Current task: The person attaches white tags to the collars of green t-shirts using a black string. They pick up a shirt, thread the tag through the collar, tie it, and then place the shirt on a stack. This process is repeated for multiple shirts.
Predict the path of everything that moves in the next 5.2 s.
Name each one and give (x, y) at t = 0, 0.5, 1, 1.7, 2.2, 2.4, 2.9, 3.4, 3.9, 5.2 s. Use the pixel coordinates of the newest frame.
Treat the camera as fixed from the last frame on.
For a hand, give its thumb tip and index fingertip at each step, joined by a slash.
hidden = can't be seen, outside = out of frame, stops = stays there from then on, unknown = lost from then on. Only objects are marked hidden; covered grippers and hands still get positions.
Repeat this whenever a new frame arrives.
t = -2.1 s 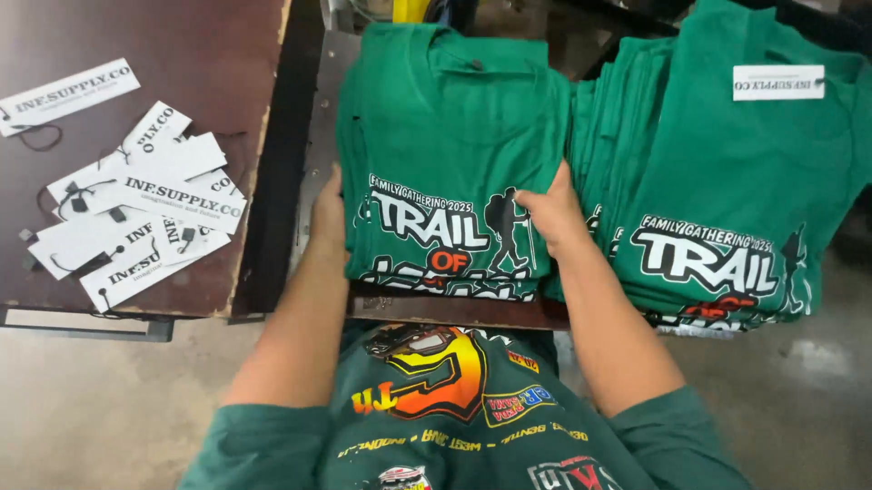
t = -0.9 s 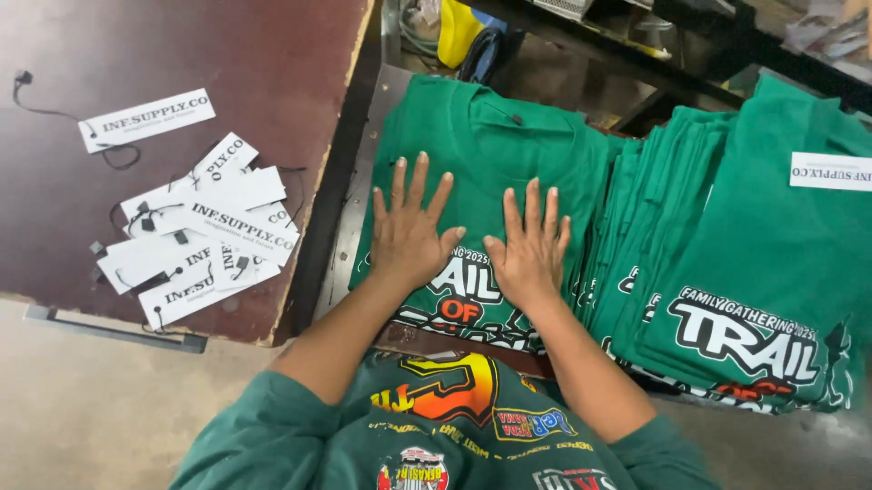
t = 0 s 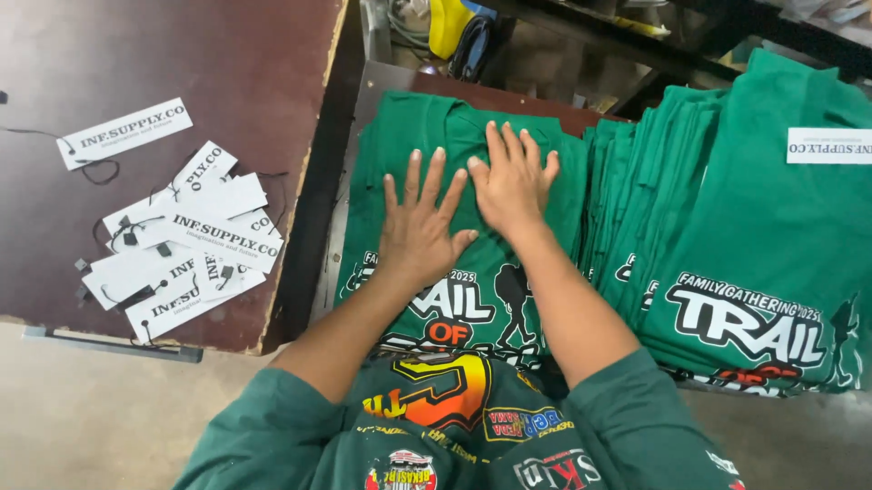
white tag with black string: (125, 133) (125, 133) (125, 133) (125, 133) (125, 133) (133, 132) (141, 80) (462, 129) (417, 202) (411, 198)
left hand: (477, 233)/(463, 171) (479, 231)/(463, 171) (473, 236)/(464, 176) (343, 194)/(310, 132) (71, 138)/(68, 126) (56, 129)/(54, 138) (141, 117)/(101, 120) (460, 166)/(448, 166) (453, 242)/(422, 189) (501, 216)/(504, 204)
right hand: (475, 159)/(491, 126) (511, 107)/(509, 96) (467, 198)/(479, 156) (449, 203)/(453, 165) (357, 200)/(346, 179) (334, 191)/(320, 171) (311, 183)/(296, 156) (507, 209)/(498, 204) (516, 224)/(516, 221) (522, 204)/(524, 194)

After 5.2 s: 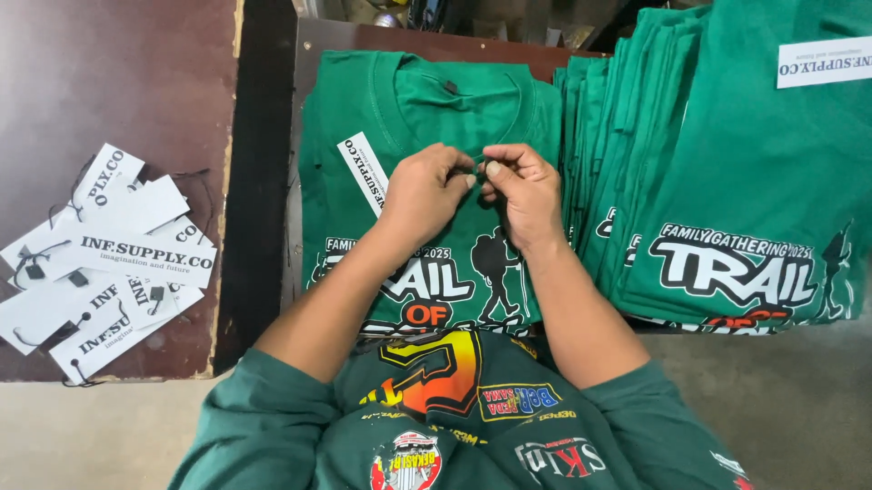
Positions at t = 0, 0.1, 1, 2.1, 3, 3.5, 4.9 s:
white tag with black string: (367, 173) (366, 173) (384, 171) (372, 140) (395, 182) (429, 169) (414, 175)
left hand: (466, 180)/(468, 168) (467, 181)/(468, 166) (393, 210)/(368, 202) (344, 149)/(353, 128) (466, 206)/(468, 194) (417, 68)/(421, 69) (442, 88)/(435, 88)
right hand: (488, 165)/(490, 153) (487, 165)/(493, 149) (443, 206)/(442, 198) (502, 223)/(516, 242) (468, 199)/(474, 170) (469, 85)/(464, 74) (471, 85)/(469, 75)

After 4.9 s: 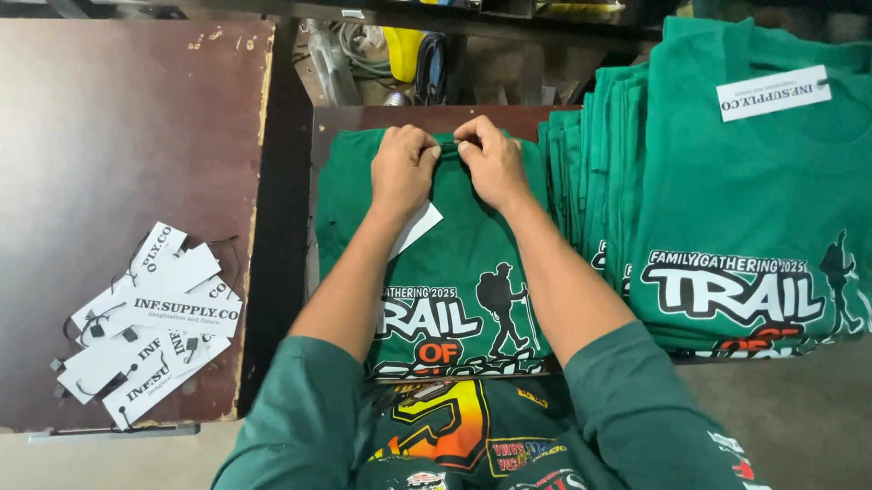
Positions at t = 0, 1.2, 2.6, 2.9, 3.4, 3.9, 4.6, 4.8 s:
right hand: (461, 146)/(458, 138) (463, 141)/(453, 135) (457, 144)/(452, 130) (453, 143)/(449, 139) (440, 152)/(445, 142) (435, 150)/(443, 143) (436, 148)/(442, 145) (437, 146)/(448, 152)

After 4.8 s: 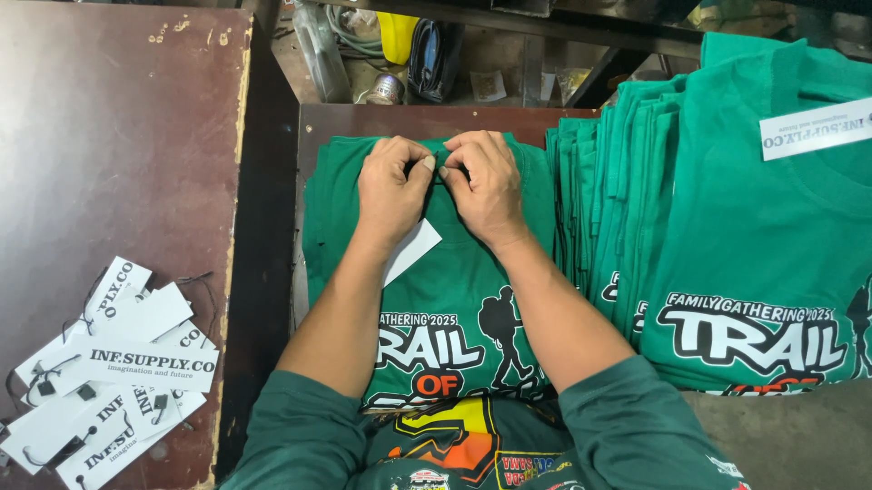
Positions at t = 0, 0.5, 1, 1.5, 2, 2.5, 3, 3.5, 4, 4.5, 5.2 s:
left hand: (429, 161)/(427, 166) (444, 171)/(438, 174) (441, 169)/(437, 172) (437, 167)/(435, 170) (432, 162)/(430, 162) stops
right hand: (440, 163)/(452, 170) (454, 152)/(463, 163) (456, 153)/(448, 154) (454, 154)/(453, 161) (454, 160)/(455, 164) (446, 161)/(452, 167) (439, 172)/(442, 173) (437, 175)/(438, 179) (442, 170)/(454, 150) (437, 173)/(442, 173) (439, 175)/(448, 177)

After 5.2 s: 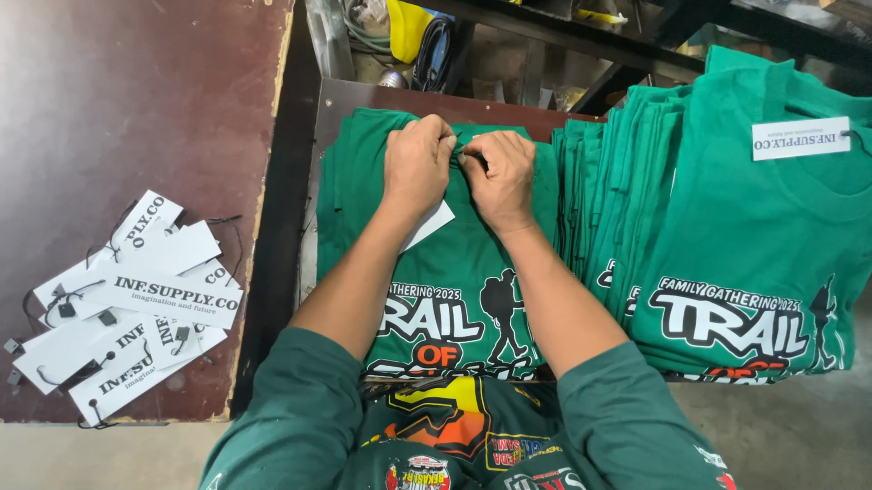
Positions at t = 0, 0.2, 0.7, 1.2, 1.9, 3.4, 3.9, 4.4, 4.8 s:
left hand: (454, 138)/(447, 143) (454, 140)/(447, 143) (451, 143)/(447, 144) (452, 143)/(447, 146) (449, 140)/(445, 147) (439, 147)/(439, 158) stops

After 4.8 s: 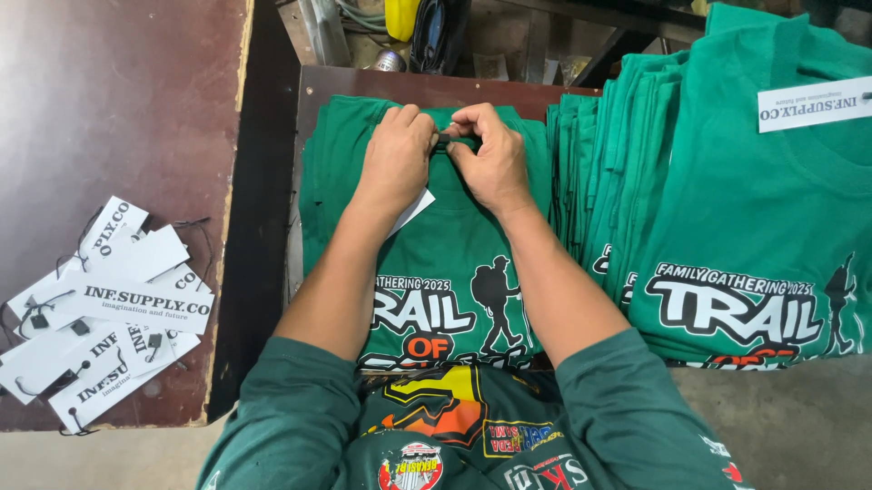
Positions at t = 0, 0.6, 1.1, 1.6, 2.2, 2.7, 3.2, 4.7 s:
left hand: (435, 135)/(425, 141) (424, 131)/(425, 132) (429, 125)/(426, 131) (427, 130)/(427, 136) (432, 129)/(436, 131) (427, 127)/(428, 129) (425, 129)/(425, 130) (420, 119)/(429, 121)

